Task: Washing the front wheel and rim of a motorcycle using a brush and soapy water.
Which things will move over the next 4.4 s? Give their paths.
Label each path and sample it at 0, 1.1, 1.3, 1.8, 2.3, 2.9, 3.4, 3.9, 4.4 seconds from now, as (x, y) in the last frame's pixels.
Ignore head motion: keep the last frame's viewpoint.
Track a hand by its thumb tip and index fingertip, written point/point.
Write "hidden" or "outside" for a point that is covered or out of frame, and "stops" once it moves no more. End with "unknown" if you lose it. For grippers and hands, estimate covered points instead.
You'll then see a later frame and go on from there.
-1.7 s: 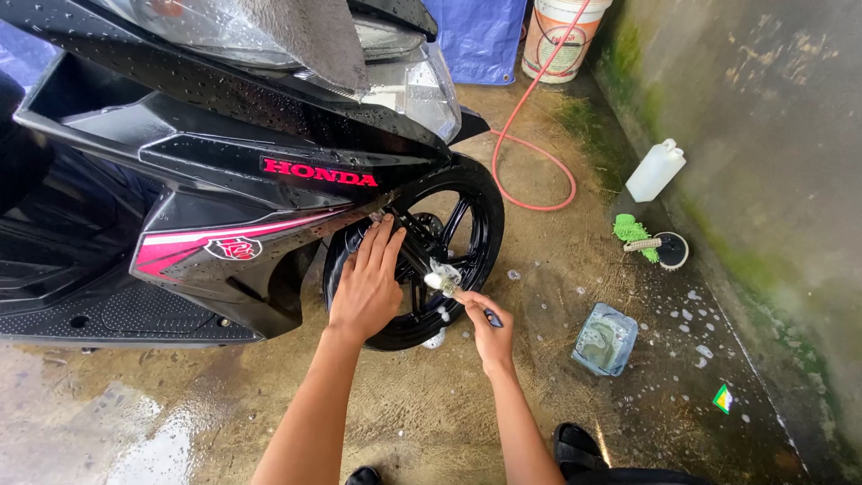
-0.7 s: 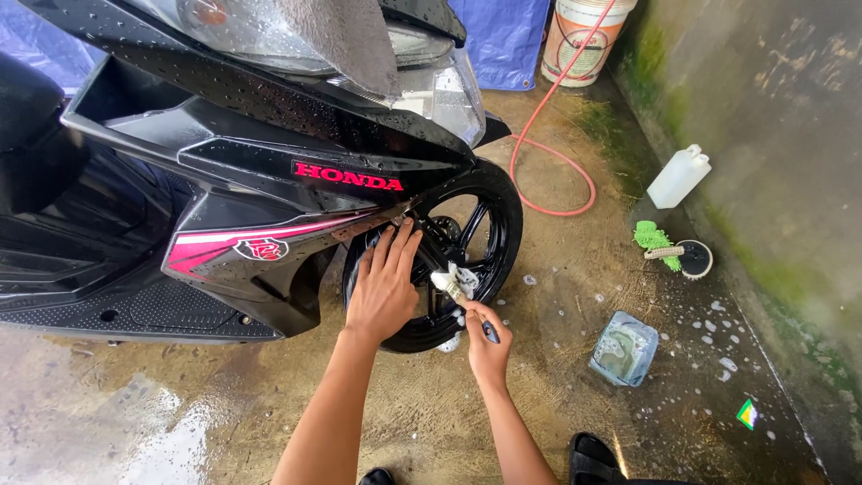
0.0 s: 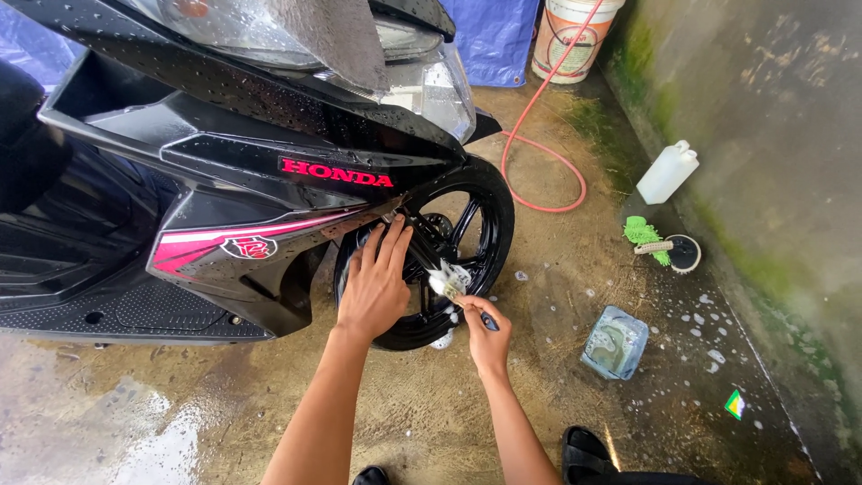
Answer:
small paintbrush with dark handle: (462, 299) (460, 298) (465, 305) (469, 306) (472, 304) (474, 302) stops
right hand: (465, 310)/(458, 300) (461, 307)/(455, 298) (465, 314)/(458, 304) (470, 314)/(464, 307) (471, 312)/(464, 302) (474, 312)/(463, 303) (484, 311)/(476, 302) stops

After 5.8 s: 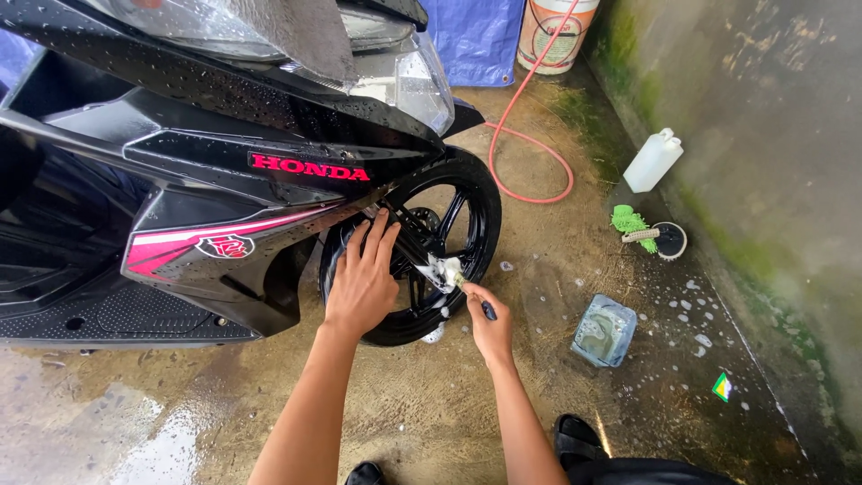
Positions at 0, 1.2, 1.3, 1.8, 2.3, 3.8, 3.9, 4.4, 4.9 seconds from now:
small paintbrush with dark handle: (469, 290) (470, 288) (463, 290) (467, 288) (477, 288) (467, 300) (470, 304) (459, 308) (466, 299)
right hand: (468, 301)/(460, 289) (469, 298)/(461, 286) (460, 302)/(452, 286) (466, 300)/(457, 284) (473, 297)/(466, 287) (466, 305)/(464, 296) (467, 305)/(462, 298) (453, 311)/(450, 304) (463, 307)/(456, 298)

